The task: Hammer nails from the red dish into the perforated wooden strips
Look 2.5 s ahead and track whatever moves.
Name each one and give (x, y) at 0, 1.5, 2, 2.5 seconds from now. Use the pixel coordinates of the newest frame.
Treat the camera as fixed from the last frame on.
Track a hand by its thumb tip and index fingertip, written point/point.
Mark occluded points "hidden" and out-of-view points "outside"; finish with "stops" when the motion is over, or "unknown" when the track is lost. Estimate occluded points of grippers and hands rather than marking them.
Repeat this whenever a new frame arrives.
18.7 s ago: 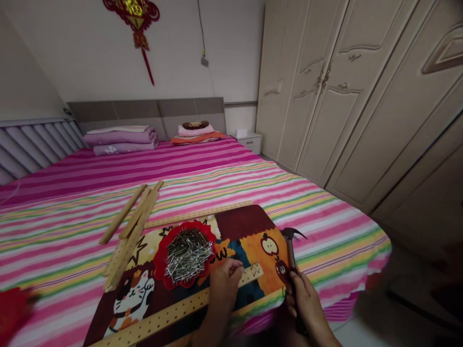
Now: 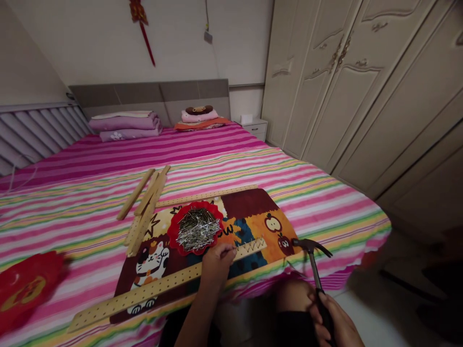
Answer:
claw hammer with black handle: (317, 277) hidden hidden (306, 266)
left hand: (234, 250)/(236, 251) (239, 257)/(243, 256) (184, 242)/(191, 240) (194, 238)/(196, 236)

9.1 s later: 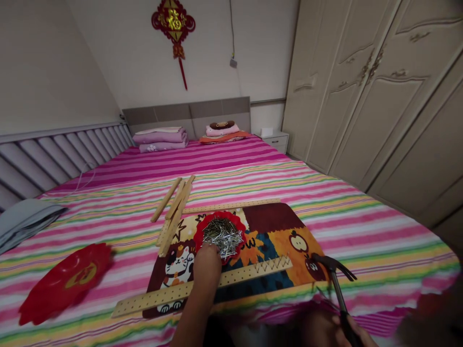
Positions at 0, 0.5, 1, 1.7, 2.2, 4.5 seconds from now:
small metal nail: hidden (215, 247) (223, 250) (245, 262) (248, 263) hidden
left hand: (215, 253)/(218, 253) (215, 248)/(216, 249) (225, 253)/(225, 247) (247, 264)/(247, 261) (246, 262)/(249, 267) (225, 251)/(222, 247)

